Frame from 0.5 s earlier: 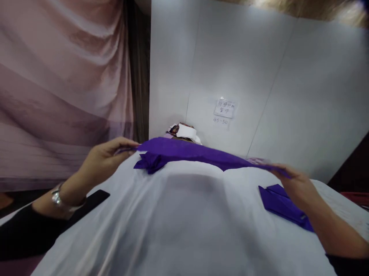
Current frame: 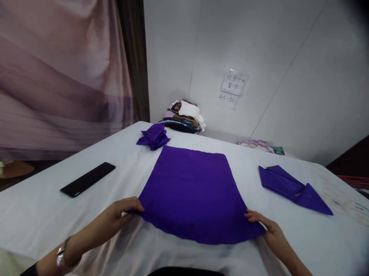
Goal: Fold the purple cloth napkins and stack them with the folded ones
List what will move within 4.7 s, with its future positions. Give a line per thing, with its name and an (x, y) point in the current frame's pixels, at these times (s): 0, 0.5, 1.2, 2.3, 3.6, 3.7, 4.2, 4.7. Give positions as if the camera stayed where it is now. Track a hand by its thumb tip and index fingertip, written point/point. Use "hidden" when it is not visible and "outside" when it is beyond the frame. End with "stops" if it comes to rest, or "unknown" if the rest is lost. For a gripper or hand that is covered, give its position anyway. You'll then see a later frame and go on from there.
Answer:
purple cloth napkin: (194, 195) (193, 200) (195, 183) stops
right hand: (253, 222)/(248, 221) (263, 216)/(258, 213) (234, 175)/(233, 176) (234, 173)/(235, 173) (192, 186)/(195, 175) unknown

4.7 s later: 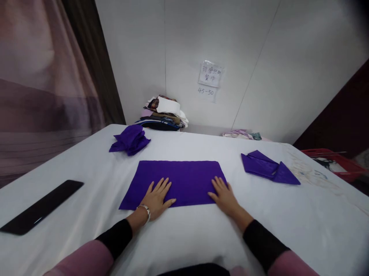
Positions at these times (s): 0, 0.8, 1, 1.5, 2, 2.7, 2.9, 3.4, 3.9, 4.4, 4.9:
left hand: (175, 199)/(172, 183) (142, 205)/(137, 189) (136, 196)/(130, 182) (172, 172)/(167, 164) (171, 171)/(167, 163) (161, 170)/(154, 163) (161, 169)/(154, 163) unknown
right hand: (208, 193)/(211, 181) (212, 204)/(211, 189) (215, 200)/(216, 185) (178, 171)/(181, 163) (198, 178)/(201, 167) (219, 165)/(218, 167) (219, 164)/(218, 165) (219, 163)/(217, 165) (219, 163)/(217, 162) (213, 163)/(212, 160) (201, 168)/(204, 161)

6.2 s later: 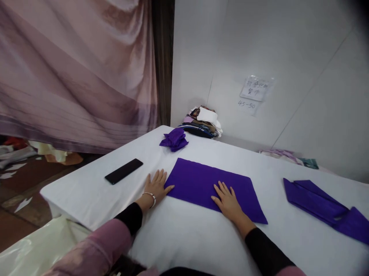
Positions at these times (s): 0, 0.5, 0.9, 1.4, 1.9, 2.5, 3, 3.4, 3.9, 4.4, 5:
purple cloth napkin: (210, 186) (210, 186) (210, 186) (210, 186) (210, 186) (212, 186) (230, 182) (233, 190) (234, 191) (235, 192) (237, 190)
left hand: (176, 186)/(170, 173) (202, 198)/(199, 183) (202, 185)/(199, 174) (203, 172)/(198, 164) (190, 164)/(185, 157) (179, 171)/(177, 165) (249, 202)/(249, 187) (220, 207)/(226, 199) (213, 204)/(218, 205) stops
right hand: (213, 197)/(214, 186) (226, 199)/(228, 187) (250, 198)/(255, 189) (216, 175)/(220, 169) (228, 193)/(231, 182) (218, 196)/(218, 185) (257, 186)/(240, 183) (251, 200)/(249, 191) (256, 209)/(258, 195) (258, 215)/(258, 203) (272, 213)/(269, 208)

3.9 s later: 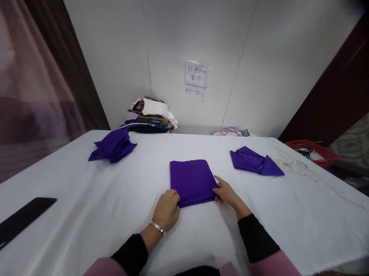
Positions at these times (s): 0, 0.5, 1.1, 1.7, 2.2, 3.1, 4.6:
purple cloth napkin: (193, 182) (194, 183) (194, 182) (193, 182) (193, 183) (187, 199) (190, 200)
left hand: (174, 207)/(179, 204) (174, 207)/(178, 206) (173, 210)/(178, 207) (175, 209)/(179, 208) (172, 210)/(180, 210) (155, 207)/(162, 204) (165, 209)/(168, 194)
right hand: (213, 189)/(214, 175) (216, 193)/(215, 182) (225, 186)/(223, 182) (219, 196)/(215, 194) (221, 198)/(217, 201) (196, 227)/(190, 219) (175, 170)/(177, 161)

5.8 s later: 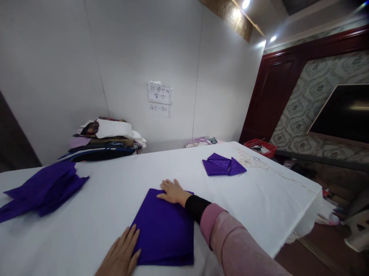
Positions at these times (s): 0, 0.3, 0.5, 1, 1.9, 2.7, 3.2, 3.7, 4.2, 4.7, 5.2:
purple cloth napkin: (165, 228) (165, 228) (165, 228) (158, 225) (149, 226) (148, 225) (140, 231) stops
left hand: (137, 253)/(140, 232) (139, 251)/(142, 230) (144, 250)/(147, 228) (142, 252)/(148, 251) (136, 265)/(137, 266) outside/(136, 272) (124, 263)/(129, 253) (135, 256)/(129, 237) (124, 229)/(124, 216) (131, 212)/(129, 201) (130, 210)/(128, 199)
right hand: (156, 198)/(158, 186) (186, 188)/(184, 182) (196, 188)/(193, 185) (191, 200)/(191, 202) (189, 212)/(185, 218) (192, 219)/(186, 218) (159, 222)/(153, 215) (114, 233)/(112, 218) (128, 212)/(131, 198) (143, 206)/(147, 193) (178, 194)/(177, 188)

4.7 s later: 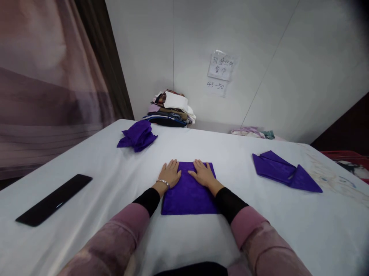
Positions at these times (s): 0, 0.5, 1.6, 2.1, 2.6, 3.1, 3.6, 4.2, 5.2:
purple cloth napkin: (189, 190) (189, 190) (193, 193) (197, 190) (190, 188) (190, 187) (189, 189) (189, 188) (196, 187)
left hand: (180, 171)/(179, 163) (180, 169)/(179, 161) (186, 217)/(194, 211) (175, 193)/(176, 185) (168, 194)/(168, 183) (165, 194)/(167, 186) (156, 201)/(156, 197) (157, 201)/(157, 202) (199, 193)/(198, 179)
right hand: (189, 171)/(193, 162) (220, 176)/(219, 169) (215, 211)/(207, 211) (206, 181)/(203, 179) (203, 177)/(201, 168) (201, 176)/(200, 168) (202, 177)/(201, 169) (201, 177)/(200, 169) (199, 177)/(197, 168)

